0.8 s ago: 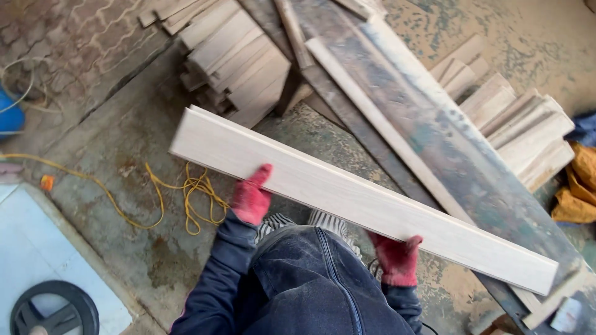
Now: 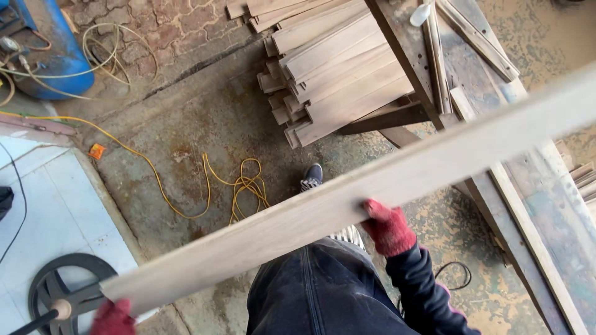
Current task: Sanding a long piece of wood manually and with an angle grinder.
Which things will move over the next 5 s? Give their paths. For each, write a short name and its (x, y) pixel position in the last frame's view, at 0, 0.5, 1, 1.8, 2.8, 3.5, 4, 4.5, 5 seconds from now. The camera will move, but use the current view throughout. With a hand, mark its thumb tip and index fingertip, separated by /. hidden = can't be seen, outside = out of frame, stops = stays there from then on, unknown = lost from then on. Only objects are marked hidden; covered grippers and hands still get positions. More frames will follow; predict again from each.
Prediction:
long pale grooved wooden plank: (359, 197) (249, 64) (266, 22) outside outside hidden hidden hidden hidden
right hand: (365, 204)/(365, 186) (264, 16)/(266, 24) outside/(303, 0) (278, 164)/(274, 165) (253, 128)/(250, 135) (211, 188)/(214, 188) (251, 197)/(250, 196) (355, 328)/(346, 326) outside

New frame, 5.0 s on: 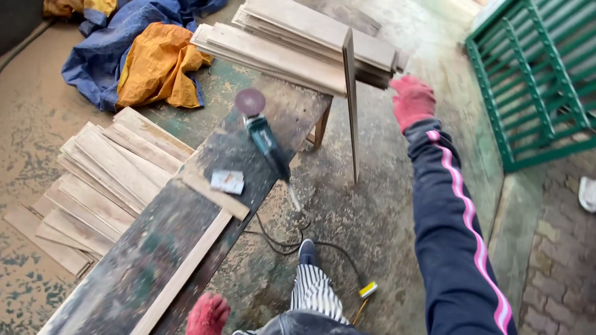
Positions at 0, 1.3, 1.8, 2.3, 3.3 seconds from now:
long wooden plank with dark grain streak: (351, 102) (410, 181) (289, 275) (215, 252) outside
left hand: (213, 302)/(211, 305) outside outside outside (113, 301)/(96, 302)
right hand: (397, 101)/(394, 86) (427, 201)/(426, 206) unknown

